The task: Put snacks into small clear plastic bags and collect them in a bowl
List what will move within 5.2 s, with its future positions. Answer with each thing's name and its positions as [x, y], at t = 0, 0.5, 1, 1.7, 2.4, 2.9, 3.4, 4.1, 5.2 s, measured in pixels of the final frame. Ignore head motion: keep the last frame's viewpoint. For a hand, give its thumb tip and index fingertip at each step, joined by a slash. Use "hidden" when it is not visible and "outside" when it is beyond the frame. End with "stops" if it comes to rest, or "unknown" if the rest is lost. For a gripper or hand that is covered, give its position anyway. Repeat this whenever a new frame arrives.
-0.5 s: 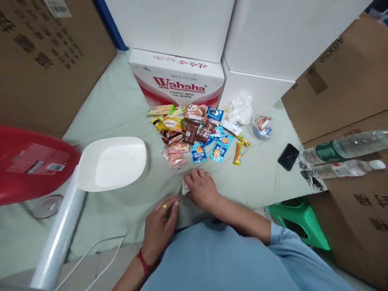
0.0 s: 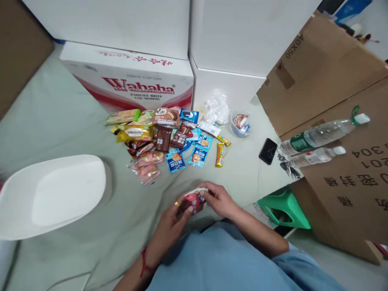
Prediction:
red snack wrapped in clear plastic: [193, 201] [224, 158] [247, 126] stops
clear plastic bag: hidden hidden [211, 122] [201, 162] [182, 167] [175, 177] [180, 177] [179, 187] [190, 183]
left hand: [190, 206]/[191, 197] [138, 238]/[141, 228] [138, 235]/[143, 229] [187, 183]/[187, 183] [181, 187]/[176, 189] [172, 188]/[169, 190] [163, 188]/[160, 189] [180, 189]/[184, 179] [165, 183]/[158, 179]

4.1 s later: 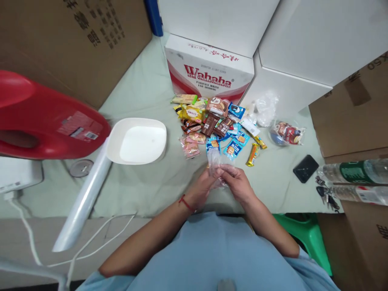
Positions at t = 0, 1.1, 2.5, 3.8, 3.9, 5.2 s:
clear plastic bag: [216, 167] [222, 169] [231, 174] [213, 177] [214, 179] [210, 179]
left hand: [219, 169]/[219, 163] [204, 161]/[198, 156] [231, 169]/[232, 170] [192, 175]/[185, 175] [190, 180]/[182, 180] [187, 180]/[187, 175]
right hand: [220, 170]/[217, 170] [249, 167]/[245, 171] [246, 176]/[240, 182] [240, 174]/[239, 178] [240, 174]/[239, 170] [234, 170]/[234, 162]

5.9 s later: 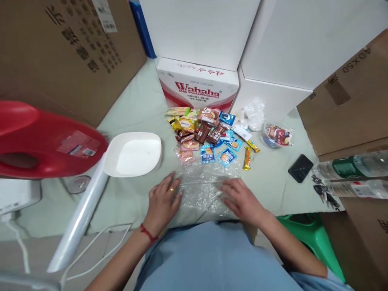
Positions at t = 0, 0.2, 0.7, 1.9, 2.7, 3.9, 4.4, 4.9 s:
clear plastic bag: [204, 186] [207, 184] [214, 182] [211, 183] [211, 181] [209, 185] [197, 192] [205, 186]
left hand: [179, 191]/[180, 179] [179, 190]/[182, 179] [187, 193]/[198, 191] [179, 192]/[186, 185] [181, 178]/[182, 171] [190, 184]/[194, 177] [176, 188]/[181, 176] [173, 185]/[176, 176]
right hand: [227, 195]/[221, 187] [233, 212]/[222, 209] [234, 214]/[222, 211] [194, 217]/[189, 216] [191, 220]/[184, 215] [198, 210]/[191, 209] [212, 181]/[209, 168] [184, 216]/[175, 206]

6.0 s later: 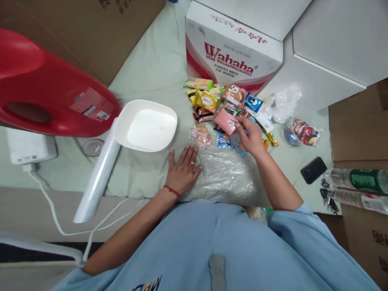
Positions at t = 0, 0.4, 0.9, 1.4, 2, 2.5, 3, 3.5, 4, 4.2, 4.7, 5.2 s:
clear plastic bag: [224, 175] [220, 180] [216, 179] [214, 177] [218, 177] [215, 178] [215, 176] [214, 179] [213, 180] [217, 175] [217, 175] [213, 174]
pink snack packet: [226, 121] [216, 162] [219, 164] [221, 165] [221, 165] [219, 169] hidden hidden hidden [221, 170] [221, 170] hidden
pink snack packet: [202, 136] [202, 136] [202, 136] [199, 134] [243, 130] [217, 163] [227, 162] [210, 165] [213, 166] [219, 165] [219, 165] [213, 166]
left hand: [201, 165]/[199, 147] [201, 164]/[199, 147] [198, 167]/[197, 149] [198, 167]/[197, 150] [198, 167]/[196, 150] [198, 166]/[196, 149] [198, 166]/[196, 149] [198, 166]/[196, 149] [194, 165]/[194, 149] [182, 180]/[193, 165] [183, 194]/[190, 188] [196, 168]/[201, 155]
right hand: [235, 124]/[230, 121] [222, 165]/[220, 156] [223, 160]/[218, 153] [202, 125]/[202, 123] [239, 134]/[242, 134] [220, 174]/[217, 158] [229, 169]/[229, 161] [208, 173]/[208, 157] [210, 177]/[211, 155] [232, 186]/[230, 173] [244, 191]/[239, 184] [214, 174]/[212, 159]

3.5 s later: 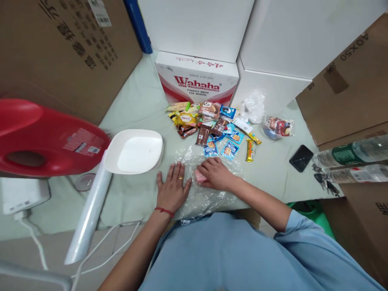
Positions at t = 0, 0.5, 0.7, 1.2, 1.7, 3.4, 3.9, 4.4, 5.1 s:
clear plastic bag: [207, 188] [205, 188] [206, 181] [206, 181] [205, 183] [206, 166] [203, 165] [206, 168] [217, 169]
pink snack packet: [201, 175] [203, 175] [207, 172] [207, 172] [203, 175] [212, 171] [212, 171] [210, 171] [206, 171]
left hand: [189, 179]/[185, 163] [185, 178]/[183, 164] [175, 195]/[182, 178] [178, 209]/[184, 202] [188, 181]/[190, 168] [181, 183]/[183, 185] [181, 174]/[181, 166] [184, 176]/[198, 167] [190, 160]/[184, 155]
right hand: [201, 183]/[198, 168] [202, 186]/[199, 165] [224, 189]/[220, 177] [237, 191]/[231, 186] [207, 182]/[202, 169] [233, 166]/[231, 167] [212, 150]/[209, 146] [206, 162]/[206, 165] [206, 184]/[197, 181]

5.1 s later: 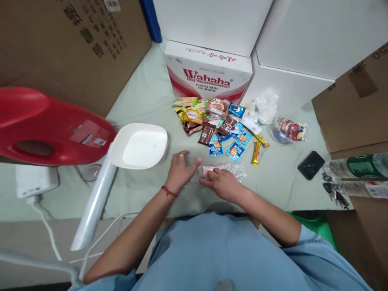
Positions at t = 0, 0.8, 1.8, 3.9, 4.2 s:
clear plastic bag: [221, 171] [220, 170] [202, 169] hidden hidden
pink snack packet: [209, 171] [218, 170] [203, 169] hidden hidden
left hand: [194, 160]/[188, 154] [214, 183]/[218, 172] [184, 188]/[192, 183] [180, 192]/[181, 185] [181, 190]/[183, 183]
right hand: [209, 185]/[200, 182] [231, 175]/[225, 169] [196, 176]/[205, 167] unknown

